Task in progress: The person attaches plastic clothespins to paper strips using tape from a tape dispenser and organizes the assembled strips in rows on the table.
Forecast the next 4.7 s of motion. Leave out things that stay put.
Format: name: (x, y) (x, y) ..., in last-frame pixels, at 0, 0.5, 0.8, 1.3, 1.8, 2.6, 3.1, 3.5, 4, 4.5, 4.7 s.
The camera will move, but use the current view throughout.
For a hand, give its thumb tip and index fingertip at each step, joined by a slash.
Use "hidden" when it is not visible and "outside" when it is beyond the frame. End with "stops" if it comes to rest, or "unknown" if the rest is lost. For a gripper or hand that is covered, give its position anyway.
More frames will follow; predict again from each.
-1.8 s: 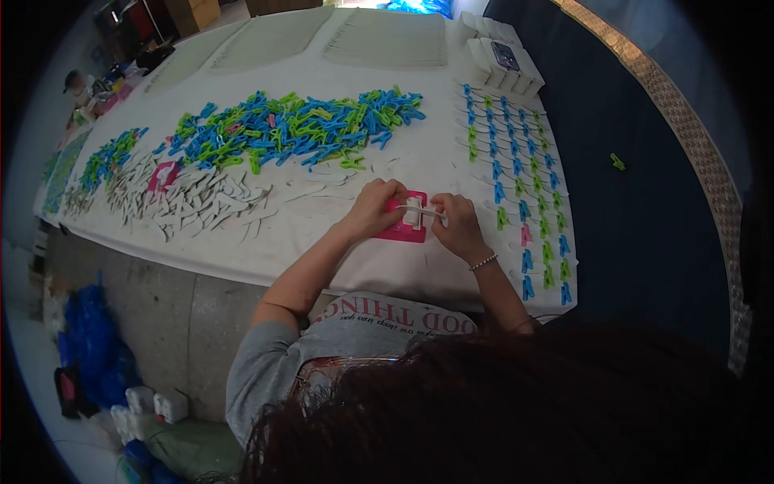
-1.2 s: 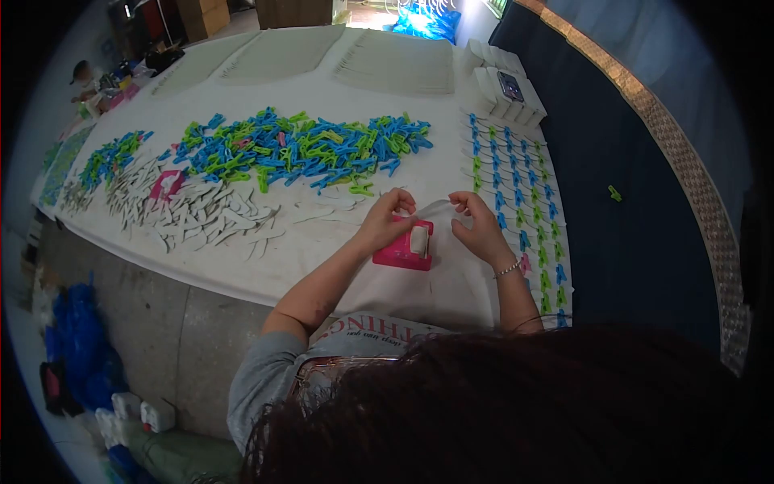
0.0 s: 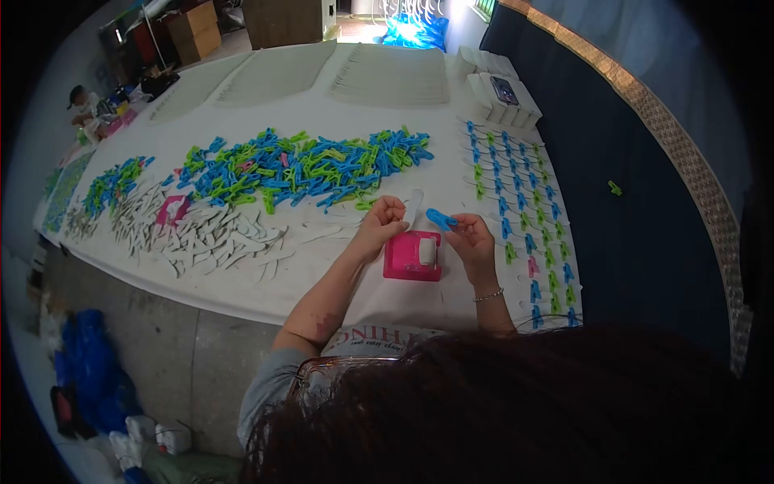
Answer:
blue clothespin: (440, 220) (432, 226) (451, 231) (508, 276) stops
white paper strip: (412, 209) (420, 216) (435, 228) (505, 268) stops
left hand: (406, 225)/(402, 207) (411, 232)/(408, 214) (408, 226)/(407, 204) (397, 214)/(397, 200) (395, 211)/(397, 199) (326, 240)/(325, 225) (328, 218)/(329, 215) (407, 251)/(413, 237) (410, 226)/(412, 221) (404, 235)/(405, 230) (403, 245)/(401, 240)
right hand: (446, 234)/(452, 217) (440, 238)/(443, 225) (460, 247)/(461, 245) (513, 286)/(506, 287) (517, 283)/(510, 285) (464, 296)/(467, 299) (459, 277)/(462, 277) (434, 251)/(431, 240) (437, 247)/(435, 241) (432, 248)/(430, 241) (440, 251)/(438, 246)

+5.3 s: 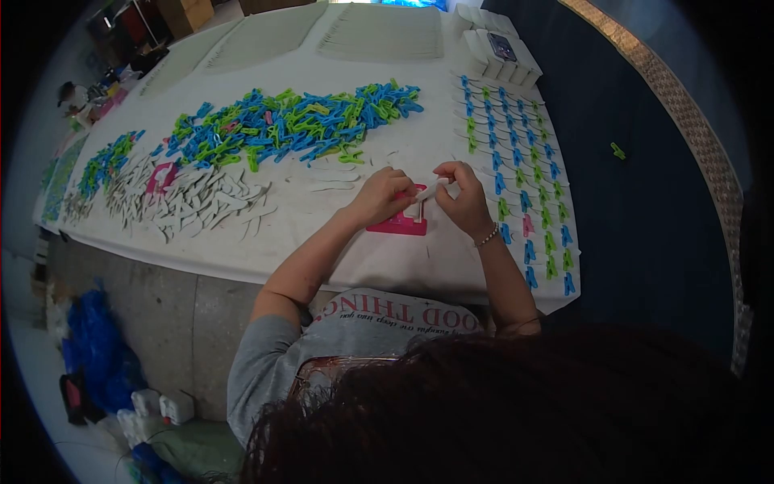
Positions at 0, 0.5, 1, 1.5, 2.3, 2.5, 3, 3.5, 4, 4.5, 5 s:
green clothespin: (351, 159) (351, 159) (351, 159) (351, 159) (375, 146) (381, 143) (408, 187) (405, 182) (489, 258) (507, 265) (506, 264)
white paper strip: (427, 192) (417, 183) (414, 200) (432, 195) (361, 140) (366, 144) (396, 172) (397, 172) (482, 247) (505, 255) (505, 253)
left hand: (412, 201)/(408, 196) (406, 192)/(406, 175) (390, 200)/(393, 186) (411, 205)/(414, 190) (358, 158)/(350, 139) (361, 166)/(357, 144) (385, 195)/(385, 170) (386, 194)/(387, 170) (379, 176)/(378, 149) (376, 170)/(376, 149) (346, 179)/(346, 160)
right hand: (440, 186)/(438, 174) (416, 199)/(419, 179) (426, 208)/(425, 192) (447, 197)/(443, 181) (366, 164)/(366, 156) (384, 157)/(389, 150) (421, 200)/(430, 191) (420, 196)/(426, 185) (488, 270)/(496, 270) (507, 273)/(513, 276) (458, 264)/(476, 248)

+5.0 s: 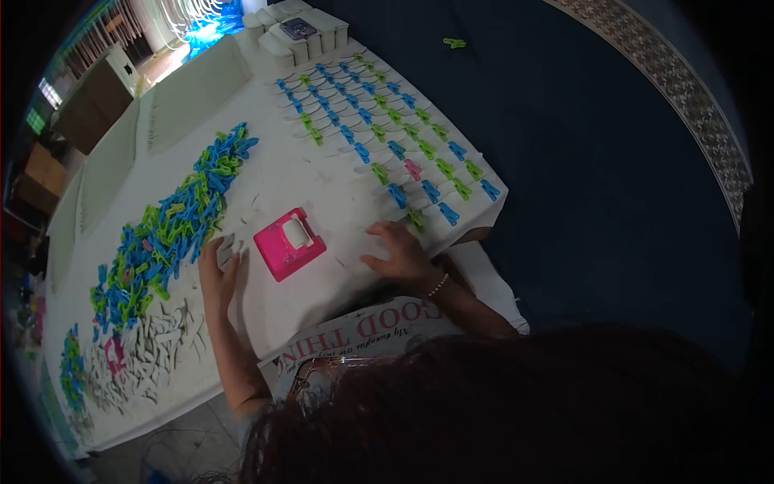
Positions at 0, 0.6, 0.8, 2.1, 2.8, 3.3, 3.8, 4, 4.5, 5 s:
pink roller dispenser: (289, 243) (290, 243) (288, 244) (274, 275) stops
white paper strip: hidden hidden hidden (254, 272) (277, 258) (263, 257) (263, 272) (275, 263) (241, 234) (208, 249)
left hand: (230, 255)/(219, 239) (213, 268)/(211, 261) (204, 270)/(204, 264) (243, 271)/(239, 267) (268, 272)/(263, 271) (266, 270)/(257, 262) (256, 283)/(247, 270) (267, 276)/(259, 264) (245, 251)/(233, 240) (214, 258)/(201, 251)
right hand: (368, 255)/(374, 229) (315, 262)/(298, 202) (314, 262)/(294, 204) (276, 262)/(267, 257) (298, 245)/(288, 242) (279, 261)/(265, 242) (289, 259)/(276, 251) (299, 252)/(285, 244) (268, 222)/(257, 206) (214, 210)/(231, 204)

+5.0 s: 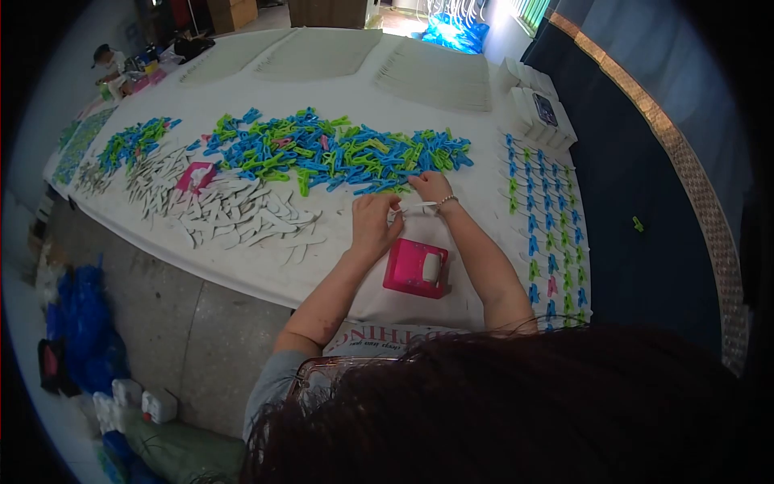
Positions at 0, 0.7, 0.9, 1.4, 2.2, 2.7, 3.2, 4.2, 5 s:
green clothespin: hidden (434, 222) (429, 221) (430, 225) (515, 224) stops
white paper strip: (414, 208) (409, 209) (412, 213) (414, 216) hidden hidden (513, 216) stops
white paper strip: hidden hidden hidden hidden hidden hidden (369, 209) (428, 260) (455, 255)
left hand: (397, 215)/(397, 202) (402, 226)/(401, 205) (405, 231)/(404, 209) (409, 233)/(408, 213) (391, 208)/(385, 191) (379, 211)/(373, 195) (374, 210)/(370, 204) (414, 252)/(416, 246) (440, 266)/(437, 263)
right hand: (407, 179)/(420, 188) (445, 233)/(454, 225) (440, 234)/(448, 224) (444, 238)/(449, 233) (515, 232)/(519, 236) (515, 228)/(524, 232) (465, 241)/(473, 237) (438, 264)/(436, 258) (455, 260)/(461, 242)

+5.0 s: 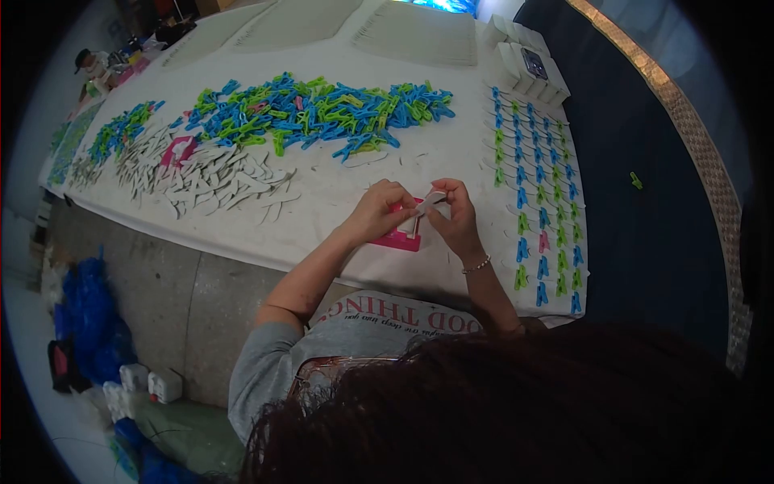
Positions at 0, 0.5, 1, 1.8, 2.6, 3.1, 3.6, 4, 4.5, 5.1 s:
blue clothespin: hidden hidden hidden hidden (415, 176) (404, 176) (488, 187) (488, 187) (484, 192) (469, 180)
white paper strip: (428, 202) (402, 201) (424, 216) (386, 159) (393, 171) (392, 170) (447, 186) (490, 201) (486, 203) (460, 181)
left hand: (413, 215)/(409, 211) (396, 209)/(397, 188) (402, 217)/(405, 204) (382, 175)/(375, 159) (385, 182)/(380, 163) (385, 187)/(384, 167) (380, 173)/(374, 148) (378, 167)/(373, 149) (376, 165)/(371, 149) (391, 170)/(387, 153)
right hand: (429, 208)/(434, 188) (412, 215)/(412, 198) (442, 222)/(440, 208) (390, 137)/(391, 131) (428, 187)/(431, 173) (417, 188)/(422, 173) (483, 203)/(487, 205) (521, 191)/(520, 188) (495, 192)/(489, 190) (471, 186)/(470, 178)

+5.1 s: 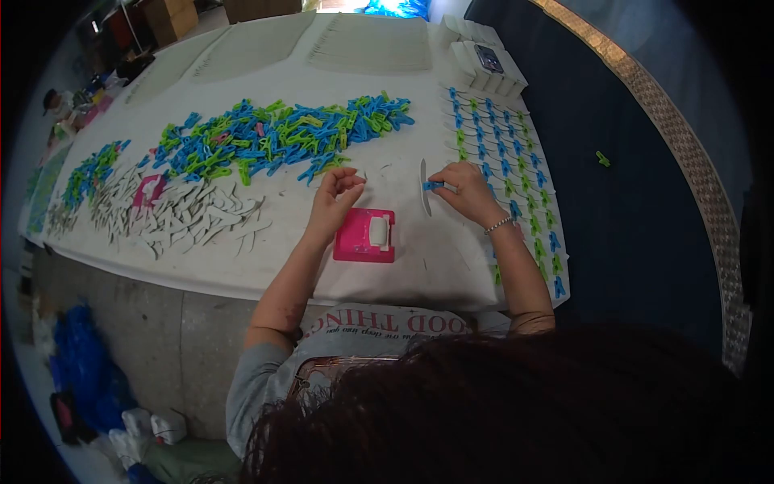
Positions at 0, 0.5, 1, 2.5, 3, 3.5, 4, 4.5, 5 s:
blue clothespin: (434, 185) (408, 193) (403, 200) (389, 216) (404, 216) (414, 212) (451, 275) (548, 310) (545, 296)
white paper strip: (424, 188) (396, 196) (385, 205) (371, 221) (391, 228) (396, 221) (453, 278) (547, 299) (544, 286)
left hand: (356, 186)/(351, 170) (400, 203)/(387, 173) (386, 211)/(372, 179) unknown
right hand: (437, 191)/(435, 183) (419, 199)/(415, 191) (397, 206)/(402, 193) (388, 224)/(392, 208) (409, 225)/(408, 210) (412, 229)/(414, 204) (453, 276)/(456, 275) (550, 319)/(545, 319) (547, 306)/(542, 306)

